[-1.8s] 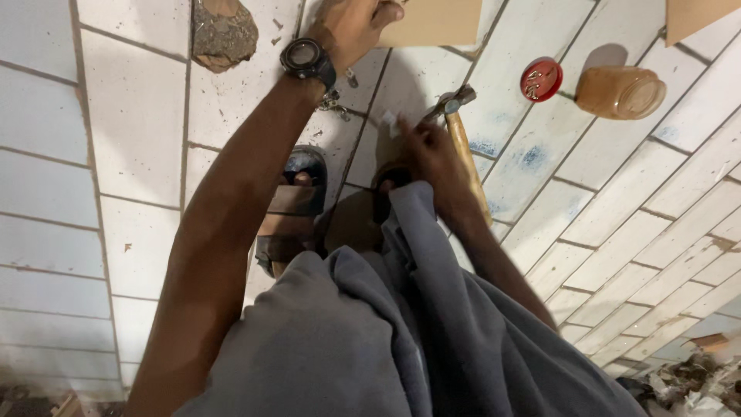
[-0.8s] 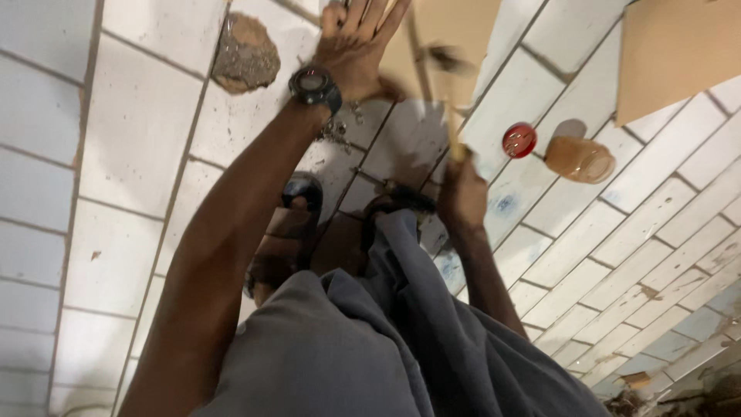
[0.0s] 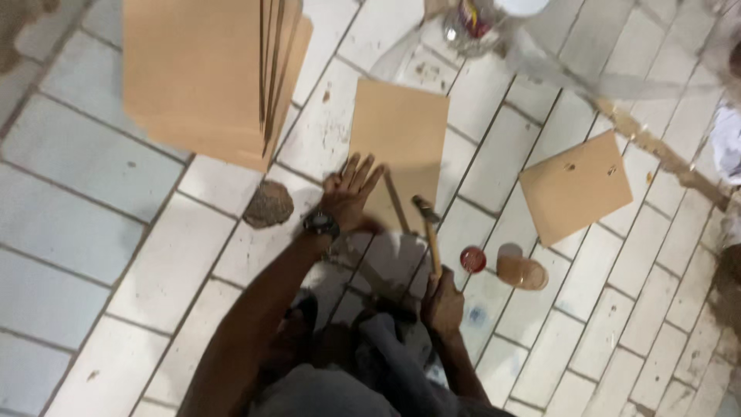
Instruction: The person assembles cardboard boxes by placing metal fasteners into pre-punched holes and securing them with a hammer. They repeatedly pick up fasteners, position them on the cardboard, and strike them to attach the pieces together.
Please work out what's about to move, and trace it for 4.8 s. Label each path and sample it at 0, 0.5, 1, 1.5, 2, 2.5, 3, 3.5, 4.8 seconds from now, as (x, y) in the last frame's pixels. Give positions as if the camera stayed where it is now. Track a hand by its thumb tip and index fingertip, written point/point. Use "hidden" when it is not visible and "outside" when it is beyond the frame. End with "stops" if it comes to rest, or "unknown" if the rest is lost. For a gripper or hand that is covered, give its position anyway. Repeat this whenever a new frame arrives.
wooden-handled hammer: (433, 246) (427, 226) (416, 224) (452, 291) (459, 277) stops
tan cardboard sheet: (396, 155) (405, 136) (405, 144) (398, 170) (396, 222) (616, 194) (573, 223) stops
left hand: (366, 190)/(386, 156) (400, 192)/(401, 128) (395, 217)/(389, 148) (375, 241)/(387, 202) (408, 169)/(413, 169) (318, 153)/(301, 111) (265, 154)/(245, 102) (248, 130)/(238, 93) (334, 244)/(336, 225)
right hand: (431, 273)/(440, 264) (434, 245)/(442, 247) (419, 267)/(435, 244) (447, 322)/(469, 311) (416, 290)/(417, 264) (641, 230)/(643, 227) (617, 236)/(609, 232) (553, 264)/(554, 263) (532, 284)/(548, 274)

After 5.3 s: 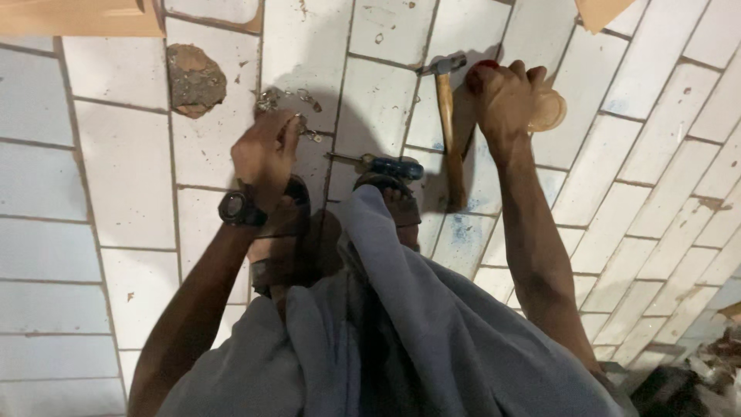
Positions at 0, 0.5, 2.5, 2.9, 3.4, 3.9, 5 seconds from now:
tan cardboard sheet: hidden hidden outside (225, 12) (336, 61) (328, 61) (329, 69)
small metal ring fastener: (298, 119) (316, 137) (398, 122) (376, 108) (380, 98) (350, 146) (349, 144)
left hand: (295, 119)/(293, 115) (318, 144)/(317, 127) outside (276, 102)/(275, 89) (279, 110)/(226, 58) (296, 123)/(295, 117) (320, 138)/(314, 136)
right hand: (488, 78)/(477, 80) (479, 90)/(473, 79) (406, 116)/(410, 109) (382, 109)/(384, 105) (385, 106)/(386, 102) (366, 135)/(367, 130) (344, 122)/(350, 109)

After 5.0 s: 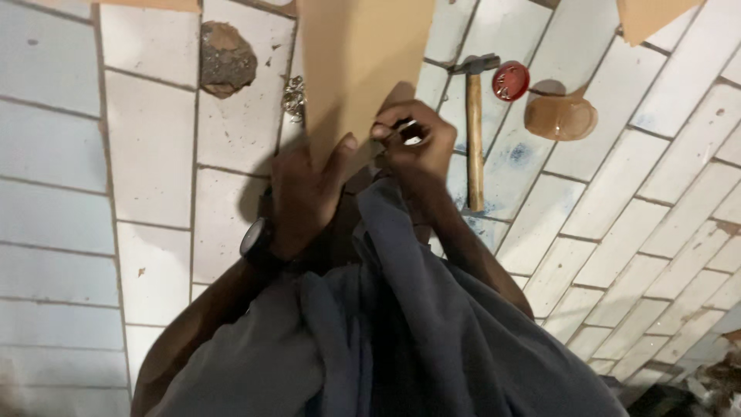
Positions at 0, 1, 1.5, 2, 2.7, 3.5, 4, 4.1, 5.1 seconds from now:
wooden-handled hammer: (475, 131) (475, 131) (475, 131) (475, 131) (475, 131) (475, 131) (491, 117) (501, 114) (432, 86)
blue-handled screwdriver: (390, 145) (390, 145) (396, 125) (405, 74) (399, 77) (405, 79) (410, 152) stops
tan cardboard sheet: (364, 67) (394, 8) outside outside outside outside (383, 14) (382, 14) outside
left hand: (354, 137)/(346, 134) (392, 40)/(387, 31) (387, 16)/(387, 11) (388, 18)/(387, 12) (385, 13)/(383, 8) (383, 23)/(379, 19) (391, 38)/outside (389, 59)/outside (387, 67)/outside
right hand: (376, 122)/(383, 110) (405, 57)/(390, 55) (408, 138)/(402, 115) (403, 81)/(408, 53) (401, 67)/(403, 44) (409, 88)/(408, 52) (482, 137)/(492, 133) (481, 143)/(475, 140) (444, 104)/(449, 105)

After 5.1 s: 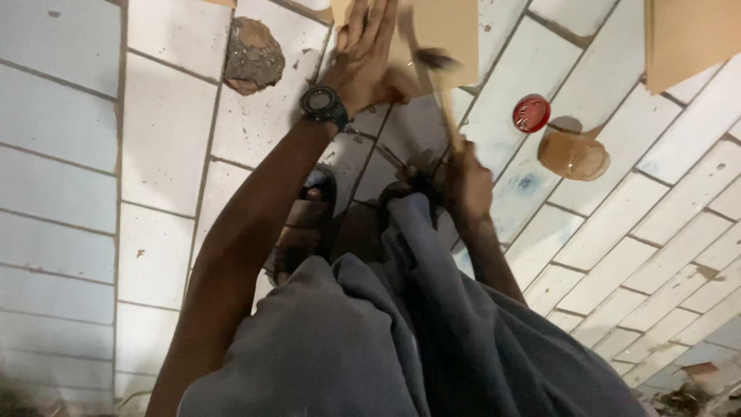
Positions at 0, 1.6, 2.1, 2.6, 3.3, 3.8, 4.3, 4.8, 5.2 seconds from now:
wooden-handled hammer: (448, 118) (528, 162) (520, 163) stops
tan cardboard sheet: (411, 39) (408, 54) (432, 42) (455, 30) (421, 35) stops
left hand: (409, 102)/outside (403, 84)/(325, 35) unknown
right hand: (458, 146)/(463, 146) (499, 170)/(528, 158) (496, 159)/(488, 150) (389, 109)/(381, 95) (384, 117)/(387, 107) (361, 122)/(357, 117) (366, 113)/(366, 101) (345, 100)/(343, 90) (377, 111)/(383, 106)

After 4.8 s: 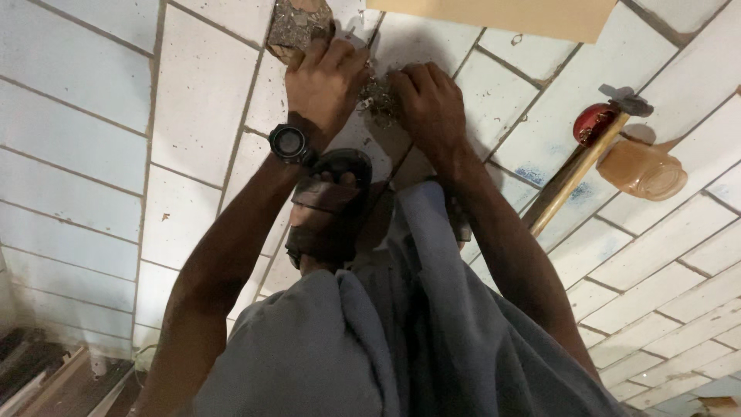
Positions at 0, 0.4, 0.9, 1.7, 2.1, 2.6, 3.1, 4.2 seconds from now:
tan cardboard sheet: (492, 14) (492, 14) (492, 14) (492, 14) (492, 14) (492, 14) outside (465, 31)
small metal ring fastener: hidden (357, 84) (435, 163) (440, 185) (444, 178) (576, 49) (567, 54) (509, 44)
left hand: (362, 73)/(361, 56) (368, 80)/(366, 72) (422, 172)/(428, 158) (426, 192)/(438, 181) (435, 203)/(447, 175) outside outside (452, 34)/outside
right hand: (393, 87)/(393, 75) (429, 103)/(437, 99) (436, 174)/(444, 163) (441, 183)/(449, 181) (446, 173)/(449, 169) (585, 52)/(590, 43) (563, 61)/(569, 56) (515, 19)/(514, 17)

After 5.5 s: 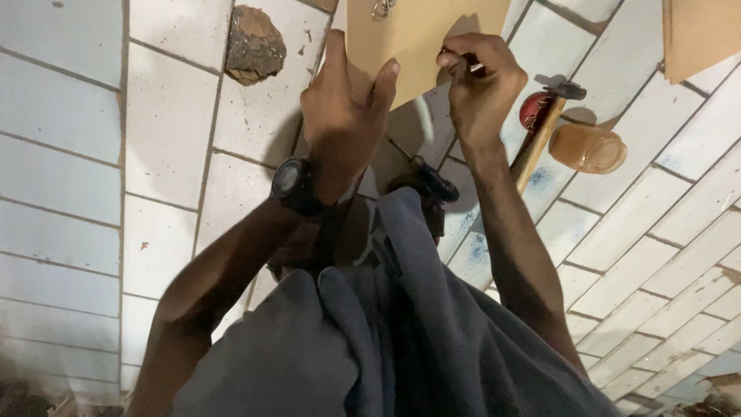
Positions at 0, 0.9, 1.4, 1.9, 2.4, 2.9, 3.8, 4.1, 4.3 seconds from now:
blue-handled screwdriver: (424, 173) (424, 173) (424, 173) (424, 173) (411, 168) (457, 123) (436, 114) (437, 120) (440, 107)
tan cardboard sheet: (419, 37) (452, 85) (450, 82) (472, 46) (462, 8) (459, 6) (465, 3) (464, 1) (458, 1)
small metal ring fastener: (382, 8) (417, 58) (420, 39) hidden hidden hidden hidden hidden hidden
left hand: (394, 63)/(364, 41) (410, 102)/(390, 86) (424, 105)/(416, 92) (447, 84)/(445, 62) (432, 45)/(434, 43) (433, 44)/(431, 42) (439, 42)/(436, 39) (440, 41)/(436, 36) (437, 38)/(432, 34)
right hand: (449, 51)/(447, 43) (449, 57)/(462, 57) (423, 108)/(464, 73) (471, 82)/(456, 95) (421, 157)/(431, 137) (456, 122)/(469, 94) (447, 104)/(450, 76) (452, 100)/(445, 81) (449, 96)/(450, 71)

